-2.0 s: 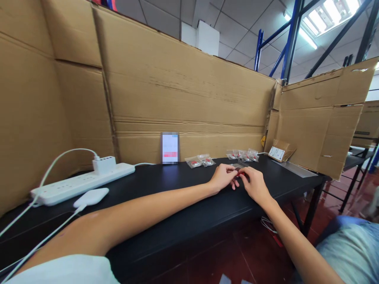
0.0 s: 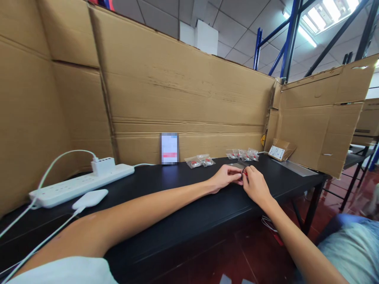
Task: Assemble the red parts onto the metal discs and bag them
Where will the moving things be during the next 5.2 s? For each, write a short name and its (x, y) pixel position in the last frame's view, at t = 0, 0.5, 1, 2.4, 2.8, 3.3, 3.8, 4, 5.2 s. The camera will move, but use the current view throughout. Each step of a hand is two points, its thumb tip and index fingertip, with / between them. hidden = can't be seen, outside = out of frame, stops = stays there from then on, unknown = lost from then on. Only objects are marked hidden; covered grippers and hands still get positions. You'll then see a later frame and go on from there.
metal disc with red part: hidden hidden hidden (231, 178) (231, 173) (234, 170) stops
left hand: (245, 176)/(246, 175) (244, 172)/(242, 173) (240, 173)/(237, 172) (232, 176)/(232, 176) (233, 170)/(231, 172) (237, 166)/(238, 171) (236, 167)/(238, 168) (236, 169)/(239, 170) (235, 166)/(237, 166)
right hand: (245, 173)/(243, 176) (243, 174)/(239, 176) (237, 176)/(237, 168) (246, 167)/(244, 170) (241, 172)/(238, 171) (238, 178)/(233, 174) (237, 175)/(234, 174) (238, 174)/(235, 174) (237, 171)/(235, 172)

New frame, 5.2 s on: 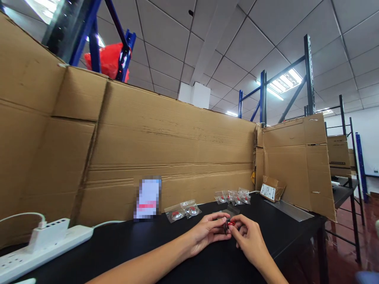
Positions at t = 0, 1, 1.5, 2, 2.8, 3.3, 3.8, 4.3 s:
metal disc with red part: (227, 226) (233, 227) (236, 226) (237, 230) (240, 229) (238, 226) (238, 225) (235, 220)
left hand: (226, 218)/(229, 216) (229, 217)/(232, 223) (233, 219)/(236, 222) (234, 219)/(236, 223) (236, 224)/(238, 225) (234, 217)/(237, 222) stops
right hand: (230, 225)/(228, 225) (231, 230)/(230, 228) (235, 230)/(236, 229) (233, 232)/(230, 228) (234, 231)/(237, 233) (239, 231)/(238, 230) (240, 230)/(239, 227) (240, 226)/(238, 226)

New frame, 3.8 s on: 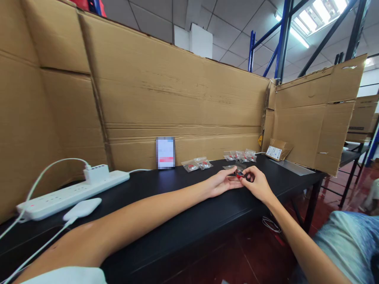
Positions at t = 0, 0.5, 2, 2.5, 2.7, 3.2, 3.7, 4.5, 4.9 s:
metal disc with red part: (242, 174) (240, 171) (253, 167) (246, 167) (246, 169) (242, 173) (241, 175) (249, 180) (249, 181)
small clear zip bag: (230, 167) (230, 167) (238, 169) (240, 171) (241, 175) (241, 175) (241, 176) (247, 178) (247, 179)
left hand: (237, 167)/(241, 173) (237, 167)/(240, 172) (236, 163)/(233, 162) (241, 166)/(239, 164) (245, 171)/(245, 168) (244, 169)/(242, 167) (244, 168)/(240, 167) (242, 167)/(243, 169) (247, 171)/(244, 165)
right hand: (243, 178)/(242, 176) (244, 175)/(242, 175) (255, 170)/(254, 172) (249, 170)/(248, 173) (248, 171)/(248, 172) (246, 170)/(245, 170) (247, 170)/(251, 171) (256, 170)/(251, 170) (248, 171)/(251, 170)

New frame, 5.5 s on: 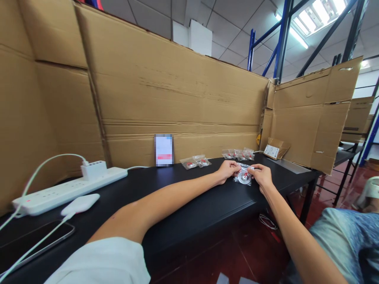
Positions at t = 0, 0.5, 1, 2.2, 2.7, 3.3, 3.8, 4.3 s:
metal disc with red part: (244, 177) (238, 170) hidden hidden hidden hidden hidden hidden
small clear zip bag: (243, 175) (238, 167) (212, 159) (207, 158) stops
left hand: (245, 167)/(241, 169) (234, 163)/(233, 164) (213, 153)/(212, 154) (206, 162)/(203, 155) (203, 165)/(205, 158) (205, 163)/(210, 162) (216, 161)/(216, 160) (235, 162)/(231, 157)
right hand: (247, 169)/(249, 167) (255, 168)/(258, 167) (255, 169)/(256, 168) (254, 170)/(254, 169) stops

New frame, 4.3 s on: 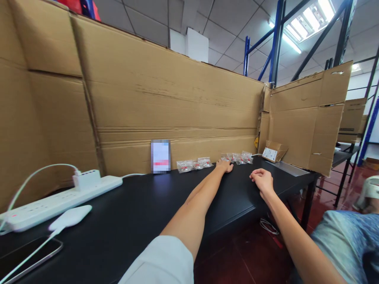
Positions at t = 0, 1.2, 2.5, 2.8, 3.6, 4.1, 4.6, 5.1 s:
small clear zip bag: (226, 159) (233, 178) (235, 181) (235, 181) (236, 184) (237, 185) (238, 177) (235, 175)
left hand: (234, 166)/(230, 161) (233, 173)/(235, 172) (237, 175)/(240, 175) (237, 174)/(239, 174) (237, 177)/(240, 176) (238, 177)/(241, 176) (237, 174)/(237, 172) (236, 172)/(235, 168)
right hand: (252, 175)/(252, 173) (239, 179)/(238, 178) (244, 173)/(244, 181) (242, 173)/(244, 179) (243, 172)/(248, 182) (245, 173)/(248, 183) (250, 168)/(250, 176) (244, 171)/(243, 171)

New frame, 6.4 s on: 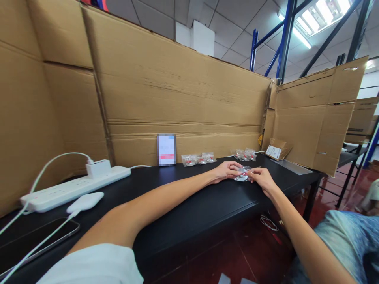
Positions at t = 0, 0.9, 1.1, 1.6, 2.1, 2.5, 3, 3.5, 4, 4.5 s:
small clear zip bag: (242, 174) (236, 162) stops
shiny metal disc: (243, 176) (252, 171) (251, 172) (253, 172) (250, 172) (247, 173) (248, 173) (248, 174) hidden hidden
small red part: hidden hidden hidden (254, 173) hidden hidden hidden (243, 179) (246, 177) (247, 178)
left hand: (242, 174)/(243, 168) (235, 164)/(232, 157) (251, 180)/(251, 163) (244, 166)/(244, 172) (243, 166)/(247, 166) (238, 165)/(243, 166) (235, 173)/(237, 174) (236, 173)/(236, 173) (244, 176)/(249, 178) unknown
right hand: (246, 173)/(246, 175) (257, 168)/(257, 169) (252, 168)/(254, 171) (256, 168)/(256, 171) (243, 170)/(241, 167) (251, 165)/(249, 170) (246, 173)/(246, 176) (251, 173)/(251, 175) (250, 172)/(250, 171) (250, 174)/(249, 175)

